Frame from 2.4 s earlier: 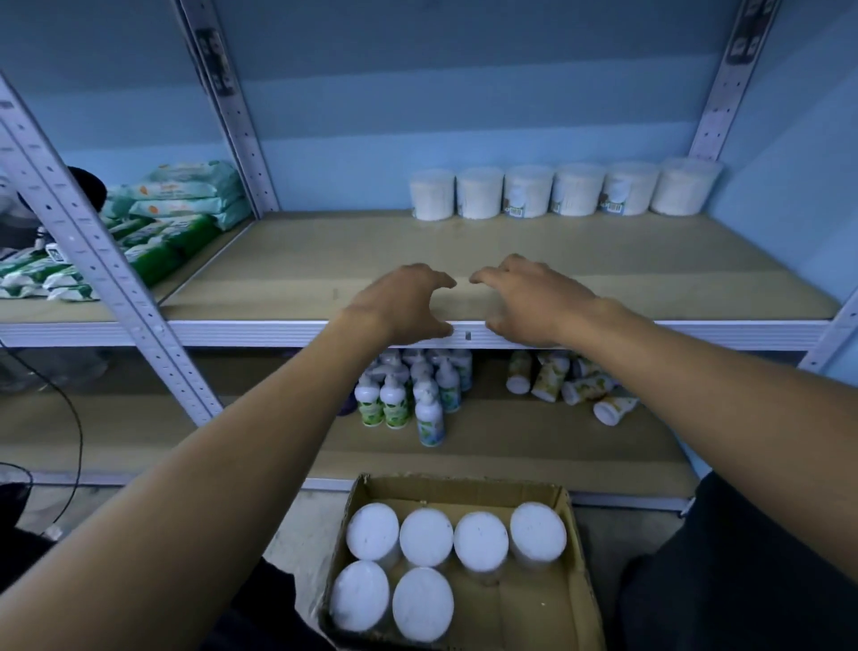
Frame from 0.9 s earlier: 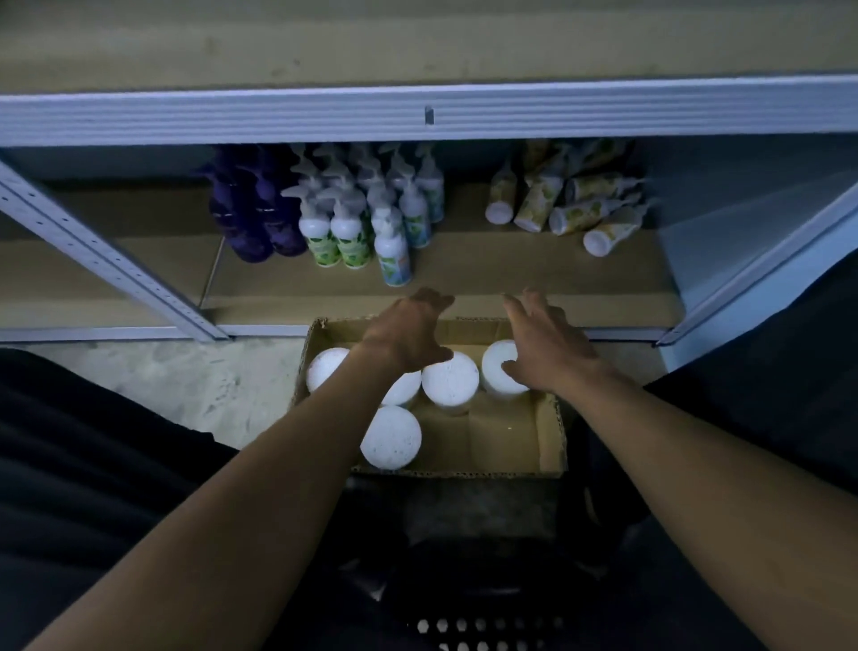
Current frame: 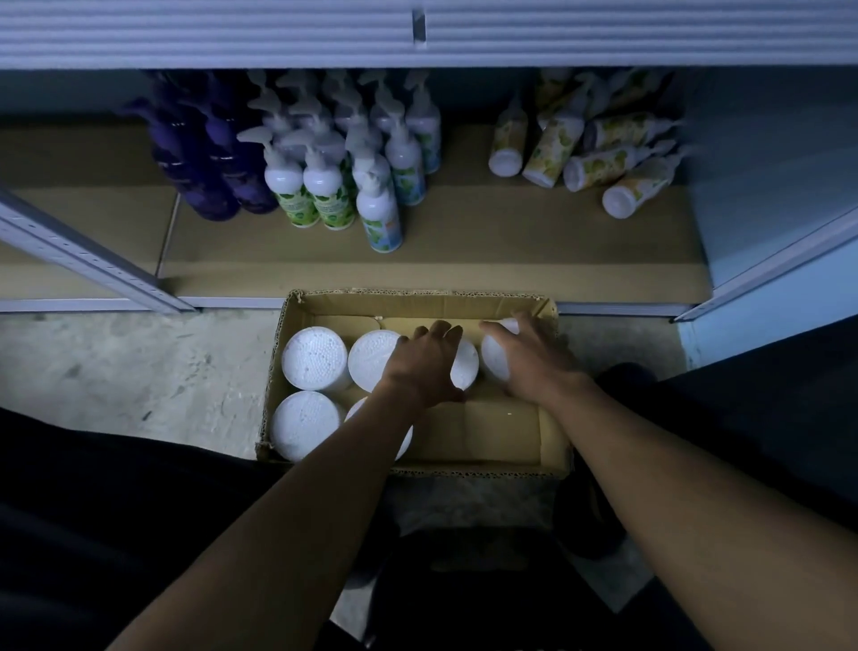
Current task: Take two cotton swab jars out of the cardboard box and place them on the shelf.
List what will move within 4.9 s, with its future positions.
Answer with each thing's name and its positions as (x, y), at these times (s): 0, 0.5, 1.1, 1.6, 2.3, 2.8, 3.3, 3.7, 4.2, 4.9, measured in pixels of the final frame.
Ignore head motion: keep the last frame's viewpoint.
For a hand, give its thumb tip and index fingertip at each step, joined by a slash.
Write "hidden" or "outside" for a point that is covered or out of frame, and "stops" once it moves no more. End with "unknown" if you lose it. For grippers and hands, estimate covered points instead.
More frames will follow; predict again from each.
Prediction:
white cotton swab jar: (499, 352) (499, 352) (506, 344) (526, 316) hidden hidden hidden hidden hidden outside
white cotton swab jar: (456, 362) (456, 363) (455, 346) (436, 304) outside hidden outside outside outside outside
left hand: (463, 395)/(454, 326) (461, 391)/(453, 328) (461, 370)/(450, 302) (452, 324)/(434, 241) outside outside outside outside outside outside
right hand: (513, 377)/(485, 322) (514, 376)/(489, 323) (519, 361)/(494, 297) (517, 336)/(503, 241) outside outside outside outside outside outside

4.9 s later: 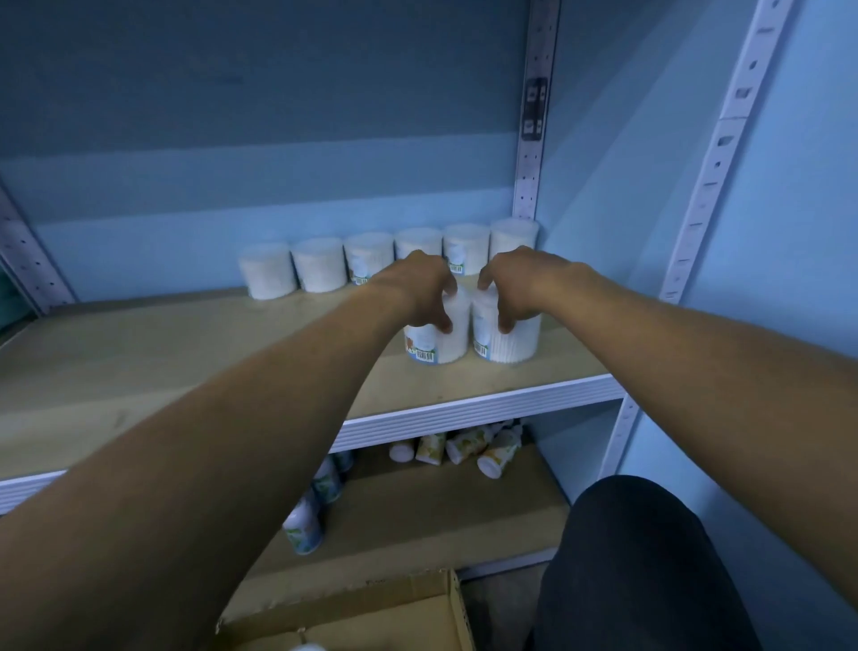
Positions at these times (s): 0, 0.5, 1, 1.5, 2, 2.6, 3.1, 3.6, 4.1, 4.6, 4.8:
white cotton swab jar: (507, 325) (527, 302) (534, 285) (534, 273) (533, 266) stops
white cotton swab jar: (437, 326) (464, 305) (476, 286) (481, 275) (481, 270) stops
left hand: (453, 327)/(450, 287) (483, 301)/(478, 265) (498, 283)/(490, 254) (502, 272)/(491, 246) (503, 268)/(491, 243) (505, 265)/(490, 245) (484, 278)/(467, 246) (426, 324)/(409, 286) (319, 462)/(308, 414) (254, 615)/(243, 566) outside/(220, 603)
right hand: (503, 331)/(491, 291) (523, 308)/(506, 262) (525, 293)/(512, 254) (529, 280)/(515, 245) (529, 274)/(514, 241) (524, 275)/(512, 232) (508, 281)/(510, 235) (466, 334)/(469, 280) (367, 457)/(371, 385) (296, 632)/(301, 539) outside/(284, 586)

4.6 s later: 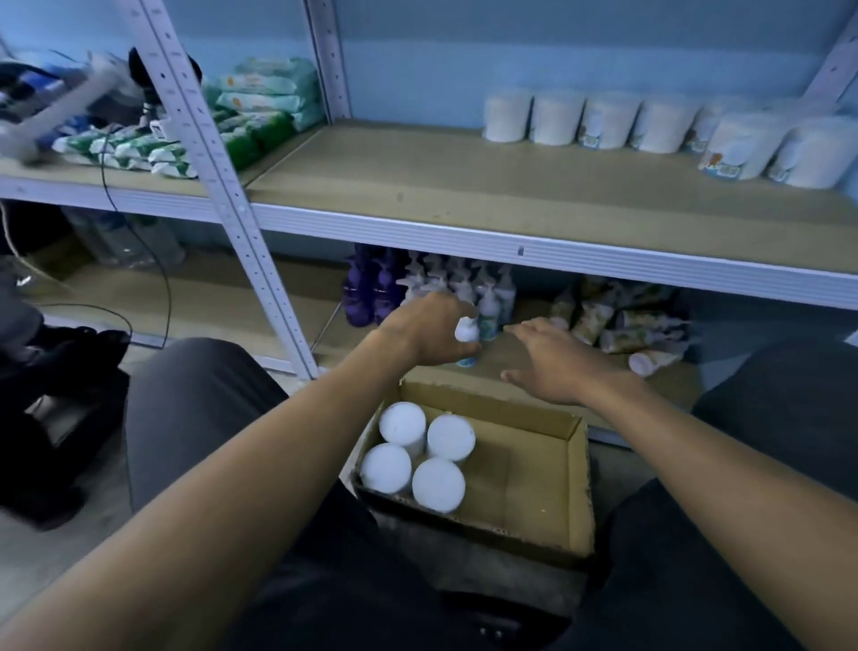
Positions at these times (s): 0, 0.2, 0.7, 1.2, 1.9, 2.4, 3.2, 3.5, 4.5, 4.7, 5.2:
white cotton swab jar: (438, 485) (438, 485) (438, 485) (429, 478) (428, 478) (434, 472) (471, 383) (506, 329) (665, 159) (668, 174) (669, 182)
white cotton swab jar: (386, 470) (386, 470) (386, 470) (393, 460) (393, 463) (398, 457) (418, 380) (452, 321) (581, 145) (588, 160) (589, 172)
left hand: (479, 344)/(468, 319) (449, 373)/(441, 341) (417, 445)/(408, 412) (415, 486)/(398, 443) (401, 483)/(393, 437) (410, 473)/(402, 436) (431, 401)/(428, 345) (465, 349)/(465, 295) (617, 150)/(617, 96) (622, 163)/(621, 115) (627, 177)/(617, 137)
right hand: (498, 369)/(507, 321) (474, 396)/(480, 352) (448, 459)/(447, 421) (427, 493)/(428, 456) (422, 489)/(422, 457) (429, 485)/(430, 451) (452, 395)/(462, 357) (494, 332)/(501, 312) (630, 144)/(630, 116) (629, 160)/(636, 141) (629, 163)/(646, 150)

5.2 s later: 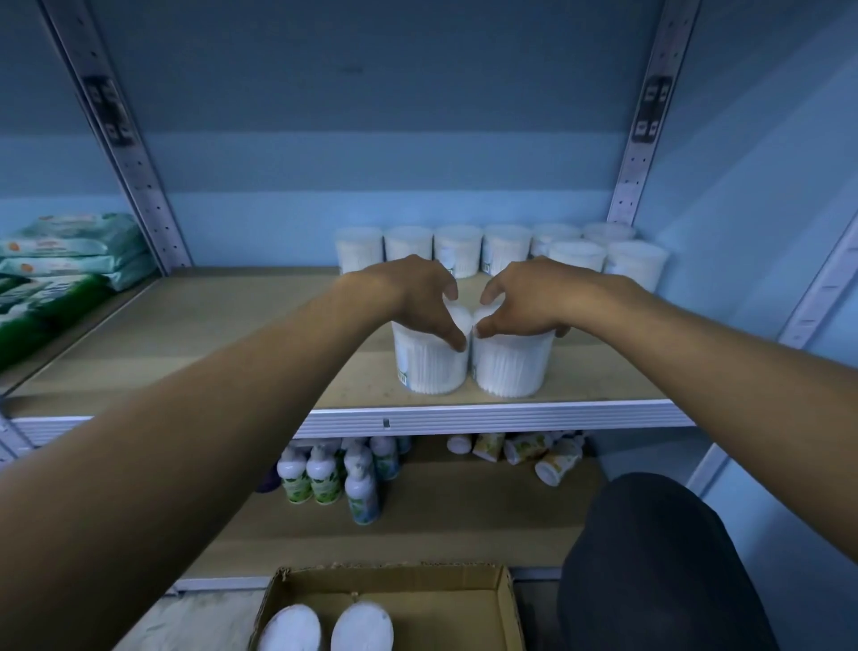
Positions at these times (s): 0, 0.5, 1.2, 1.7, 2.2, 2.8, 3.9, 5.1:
white cotton swab jar: (512, 352) (510, 350) (518, 311) (519, 294) (517, 279) (516, 275) stops
white cotton swab jar: (432, 349) (438, 348) (458, 312) (461, 293) (464, 280) (465, 278) stops
left hand: (472, 344)/(457, 294) (458, 356)/(454, 313) (479, 312)/(473, 280) (484, 291)/(477, 266) (487, 276)/(477, 252) (488, 270)/(477, 248) (390, 351)/(386, 308) (306, 595)/(299, 533)
right hand: (471, 330)/(487, 307) (510, 334)/(496, 310) (518, 310)/(500, 272) (518, 295)/(501, 260) (515, 282)/(499, 248) (515, 275)/(500, 242) (416, 364)/(421, 310) (350, 596)/(355, 513)

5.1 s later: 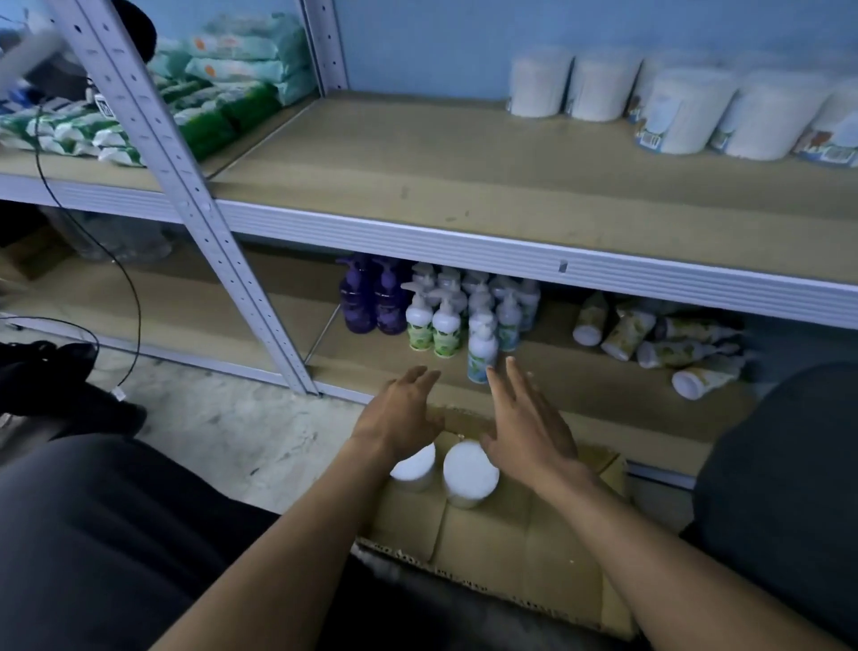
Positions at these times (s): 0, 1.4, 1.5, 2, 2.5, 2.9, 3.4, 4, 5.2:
white cotton swab jar: (471, 474) (460, 465) (460, 463) (466, 460) (469, 451) (482, 417) (552, 360) (720, 136) (672, 170)
white cotton swab jar: (413, 464) (419, 445) (419, 445) (423, 452) (429, 446) (424, 413) (439, 334) (597, 87) (577, 147)
left hand: (439, 416)/(436, 365) (422, 477)/(430, 422) (422, 471)/(431, 422) (428, 482)/(436, 428) (431, 474)/(436, 413) (440, 423)/(431, 365) (467, 336)/(459, 275) (602, 143)/(567, 82) (592, 173)/(582, 124)
right hand: (480, 428)/(493, 359) (455, 494)/(457, 433) (456, 493)/(454, 435) (464, 486)/(458, 437) (464, 474)/(459, 418) (470, 436)/(467, 368) (516, 363)/(495, 281) (659, 158)/(638, 67) (640, 184)/(648, 135)

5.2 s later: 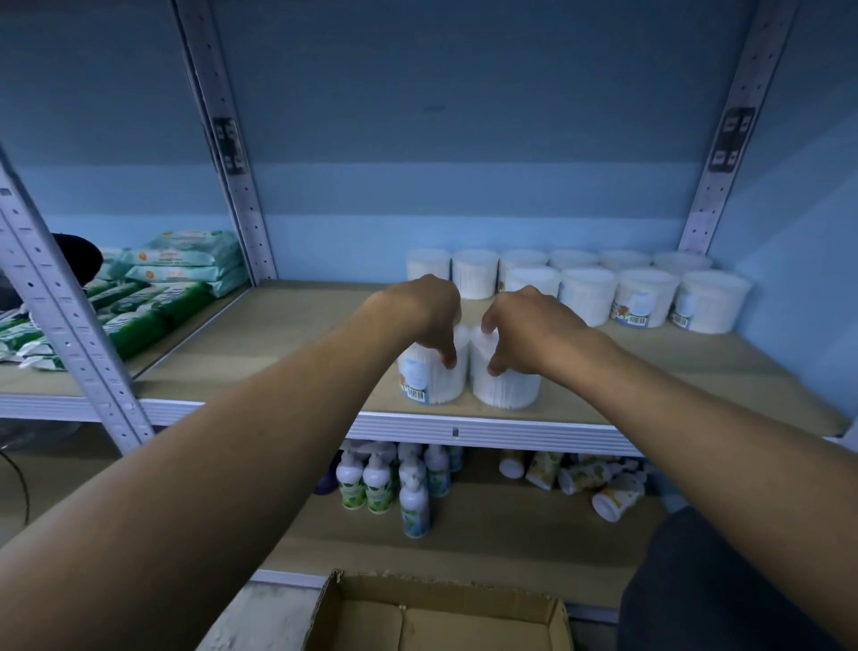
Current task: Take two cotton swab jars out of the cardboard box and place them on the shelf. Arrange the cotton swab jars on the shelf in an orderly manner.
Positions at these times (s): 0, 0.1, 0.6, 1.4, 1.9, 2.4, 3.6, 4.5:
white cotton swab jar: (505, 368) (503, 366) (491, 339) (480, 309) (478, 300) (478, 297) (482, 288) (482, 288)
white cotton swab jar: (433, 364) (432, 362) (427, 339) (427, 309) (427, 297) (428, 295) stops
left hand: (458, 365)/(450, 325) (456, 360)/(452, 320) (450, 335)/(445, 302) (445, 306)/(439, 280) (444, 295)/(438, 272) (444, 290)/(439, 267) (635, 295)/(634, 262) (666, 310)/(670, 268)
right hand: (493, 371)/(493, 335) (493, 368)/(492, 335) (480, 341)/(477, 314) (472, 306)/(466, 280) (469, 298)/(465, 272) (468, 294)/(466, 268) (674, 310)/(672, 268) (682, 309)/(687, 270)

